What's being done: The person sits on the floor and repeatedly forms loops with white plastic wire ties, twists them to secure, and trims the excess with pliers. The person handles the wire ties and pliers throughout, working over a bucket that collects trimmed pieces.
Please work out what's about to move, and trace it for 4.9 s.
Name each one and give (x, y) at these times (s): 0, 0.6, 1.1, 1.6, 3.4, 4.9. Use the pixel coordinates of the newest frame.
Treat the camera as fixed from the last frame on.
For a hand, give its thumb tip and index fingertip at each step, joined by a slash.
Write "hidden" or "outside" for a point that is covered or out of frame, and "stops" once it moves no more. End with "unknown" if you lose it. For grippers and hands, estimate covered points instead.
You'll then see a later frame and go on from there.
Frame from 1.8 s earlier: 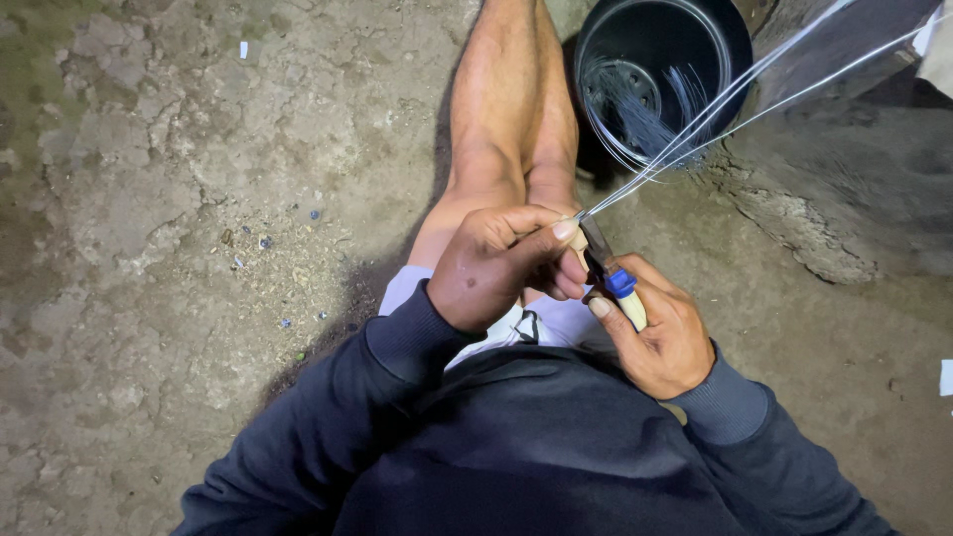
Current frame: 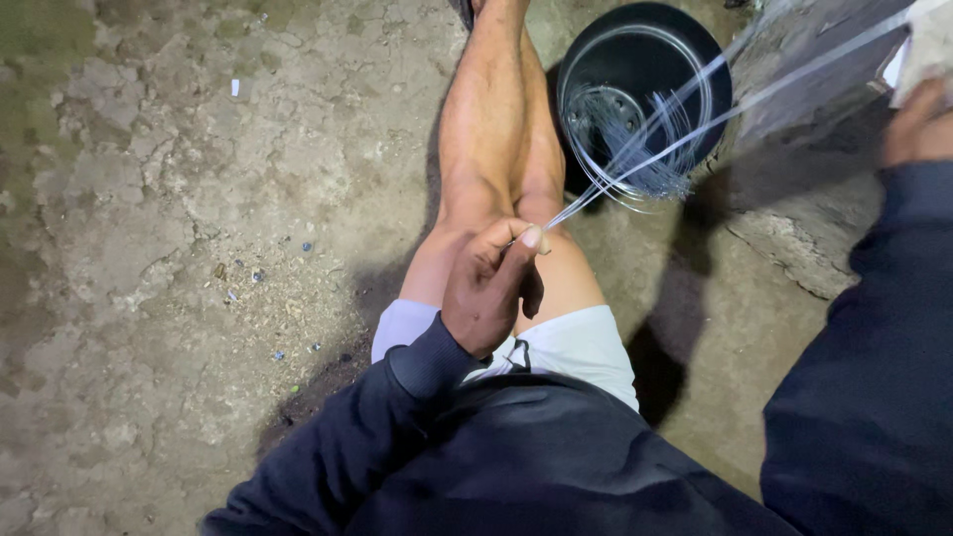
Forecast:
long looped white wire tie: (700, 116) (730, 188) (711, 176) (662, 186) hidden hidden
left hand: (533, 236)/(544, 258) (549, 272)/(548, 271) (558, 279)/(569, 273) (567, 288)/(575, 279) (545, 297)/(543, 293) (409, 199)/(413, 188)

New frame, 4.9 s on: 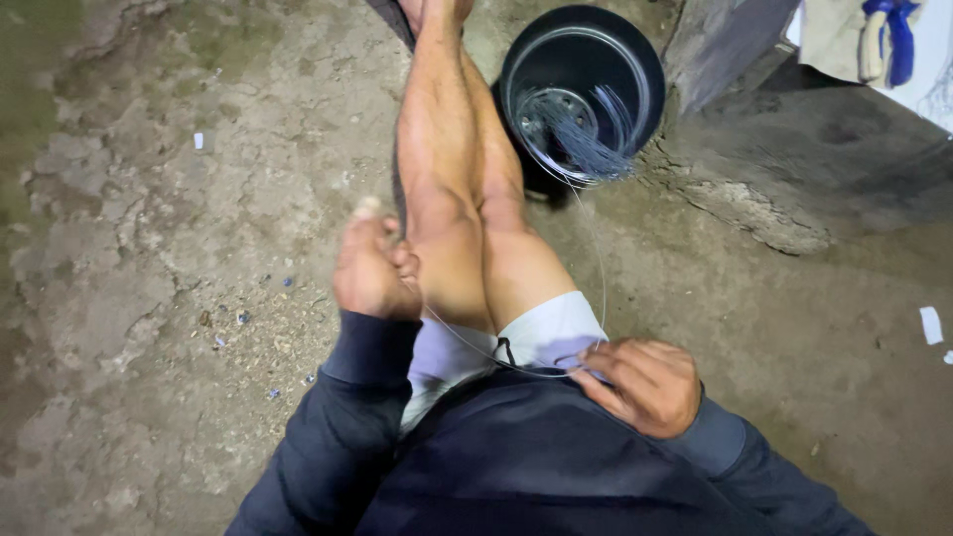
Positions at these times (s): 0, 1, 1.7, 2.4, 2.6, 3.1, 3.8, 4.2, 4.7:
white wire tie with small loop: (543, 374) (486, 238) hidden hidden hidden (435, 246) (462, 286) (470, 286) (469, 251)
left hand: (375, 218)/(378, 207) (408, 206)/(429, 199) (460, 201)/(477, 186) (543, 258)/(546, 235) (530, 252)/(537, 231) (398, 192)/(426, 177) (221, 259)/(262, 251) (229, 256)/(275, 261) (297, 213)/(295, 177)
right hand: (578, 371)/(591, 357) (554, 298)/(538, 270) (521, 310)/(505, 283) (568, 229)/(582, 213) (556, 227)/(562, 209) (471, 294)/(467, 275) (580, 304)/(581, 284) (587, 305)/(591, 288) (565, 282)/(562, 284)

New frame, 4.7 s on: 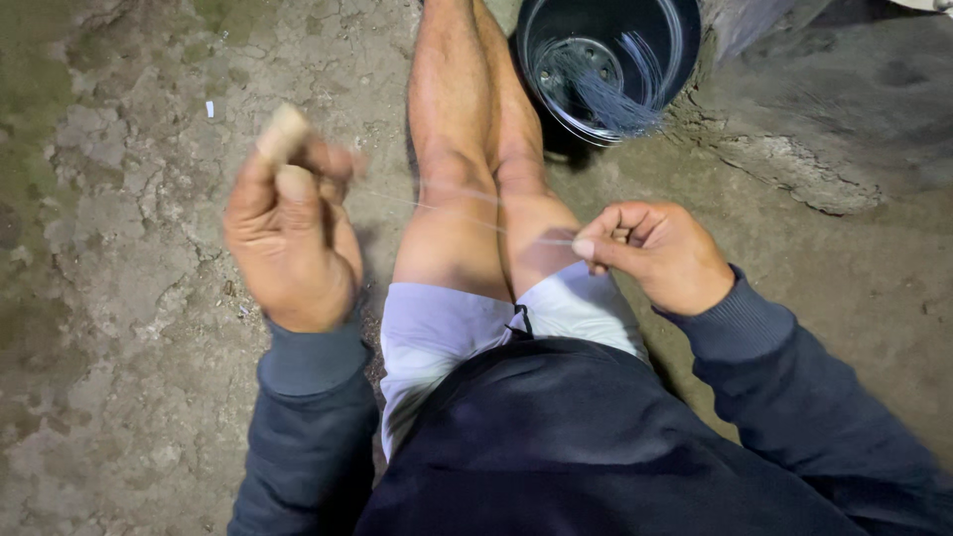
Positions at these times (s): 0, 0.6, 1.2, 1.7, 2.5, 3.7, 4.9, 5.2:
white wire tie with small loop: (484, 216) (489, 225) (500, 228) (541, 246) (523, 249) (546, 306) (525, 237) (542, 235)
left hand: (298, 177)/(296, 139) (541, 249)/(534, 236) (542, 255)/(549, 252) (547, 264)/(536, 271) (528, 291)/(525, 295) (529, 329)/(533, 311) (519, 273)/(522, 223) (522, 269)/(518, 238)
right hand: (585, 247)/(581, 249) (557, 251)/(557, 253) (568, 257)/(561, 263) (563, 266)/(560, 267) (575, 287)/(553, 282) (567, 301)/(560, 308) (569, 243)/(568, 251) (606, 210)/(597, 246)

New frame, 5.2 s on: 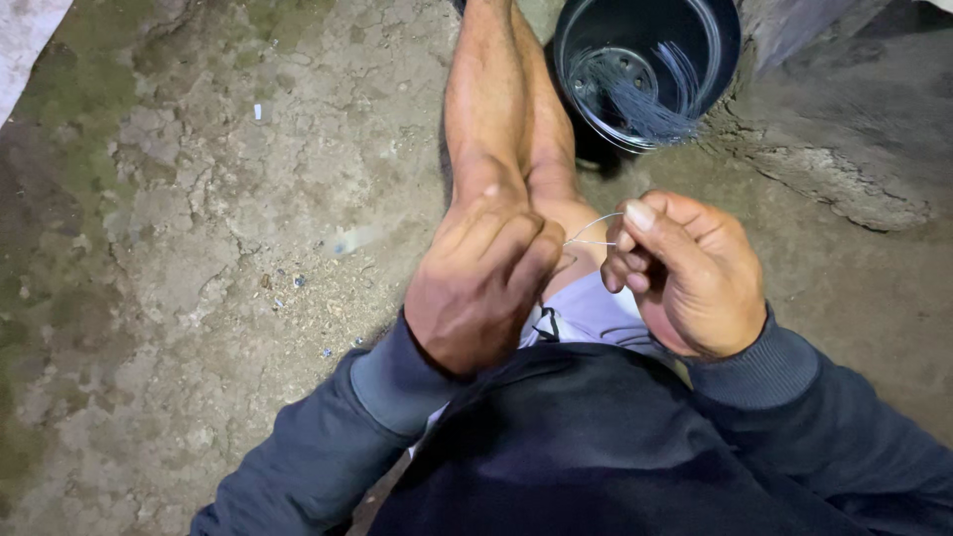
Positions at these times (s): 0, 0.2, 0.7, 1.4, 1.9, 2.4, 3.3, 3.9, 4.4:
white wire tie with small loop: (578, 235) (586, 244) (679, 228) (552, 156) (569, 159) (549, 77) (619, 139) (632, 176) (643, 180)
short white wire strand: hidden hidden hidden hidden (707, 126) (882, 105) (612, 188) (642, 193) (665, 177)
left hand: (557, 268)/(555, 237) (556, 266)/(554, 270) (513, 309)/(518, 298) (512, 270)/(532, 275) (520, 277)/(538, 280) (495, 194)/(507, 182) (538, 245)/(540, 236) (541, 266)/(548, 265) (557, 274)/(576, 298)
right hand: (642, 213)/(632, 249) (635, 214)/(642, 246) (853, 118)/(879, 188) (673, 114)/(685, 105) (716, 106)/(728, 113) outside/(943, 114) (656, 169)/(650, 157) (688, 140)/(683, 141) (722, 112)/(704, 103)

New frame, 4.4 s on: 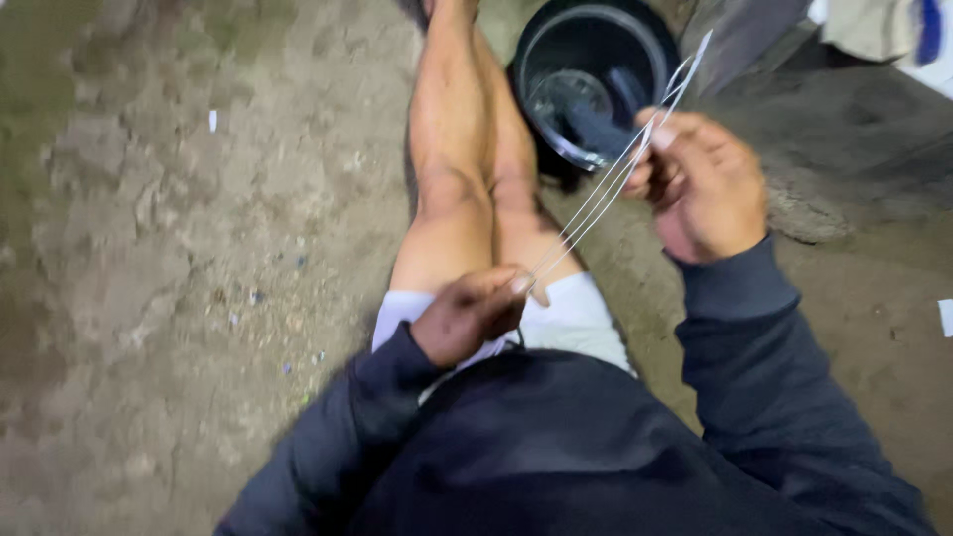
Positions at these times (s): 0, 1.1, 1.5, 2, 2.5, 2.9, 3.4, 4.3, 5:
white wire tie with small loop: (599, 194) (508, 159) (510, 157) (512, 154) (509, 157) (534, 134) (536, 191) (517, 207) (516, 235)
short white wire strand: (618, 191) (511, 158) (513, 156) (514, 153) (512, 157) (540, 135) (544, 191) (553, 189) (553, 225)
left hand: (520, 283)/(538, 307) (506, 179)/(534, 181) (507, 175)/(536, 178) (508, 176)/(537, 179) (506, 187)/(531, 190) (467, 255)/(478, 269) (447, 300)/(446, 316) (499, 225)/(499, 230) (487, 268)/(497, 241)
right hand: (666, 132)/(650, 124) (514, 269)/(552, 187) (499, 291)/(534, 237) (505, 294)/(534, 234) (505, 289)/(526, 241) (612, 131)/(589, 108) (598, 123)/(581, 115) (526, 205)/(525, 206) (540, 230)/(531, 232)

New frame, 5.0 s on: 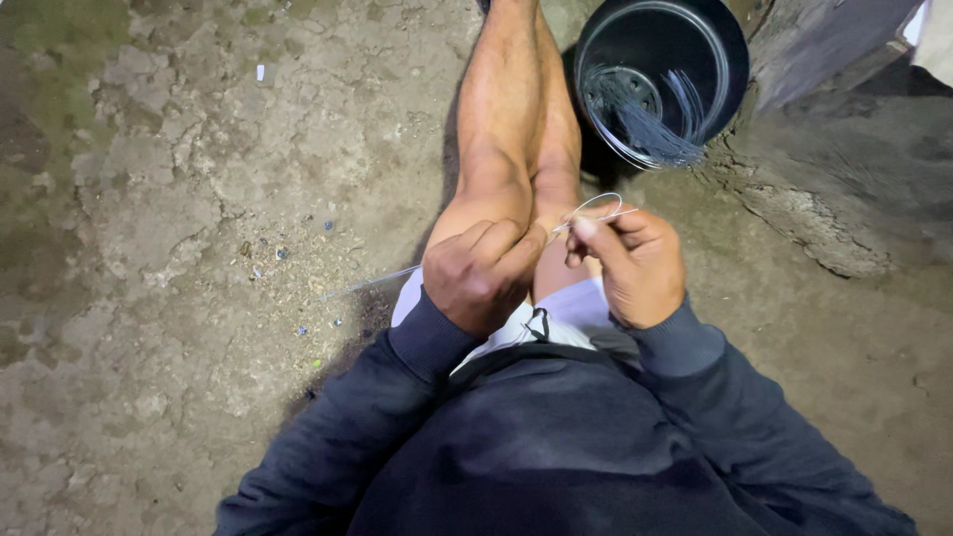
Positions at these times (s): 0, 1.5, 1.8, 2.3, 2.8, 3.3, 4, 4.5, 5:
white wire tie with small loop: (563, 225) (568, 249) (563, 247) (556, 251) (572, 287) (562, 261) (556, 278) (550, 255) (560, 298)
short white wire strand: (603, 219) (594, 245) (575, 250) (559, 270) (561, 273) (564, 275) (559, 273) (556, 272) hidden
left hand: (530, 254)/(546, 227) (552, 265)/(558, 254) (546, 262)/(557, 256) (544, 267)/(538, 259) (559, 306)/(571, 293) (543, 279)/(543, 268) (536, 291)/(539, 277) (527, 271)/(534, 256) (534, 318)/(549, 306)
right hand: (587, 223)/(576, 224) (595, 242)/(592, 238) (582, 247)/(585, 240) (570, 297)/(567, 284) (577, 273)/(571, 277) (579, 294)/(567, 298) (563, 274)/(562, 297) (563, 287)/(571, 275) (572, 292)/(570, 286)

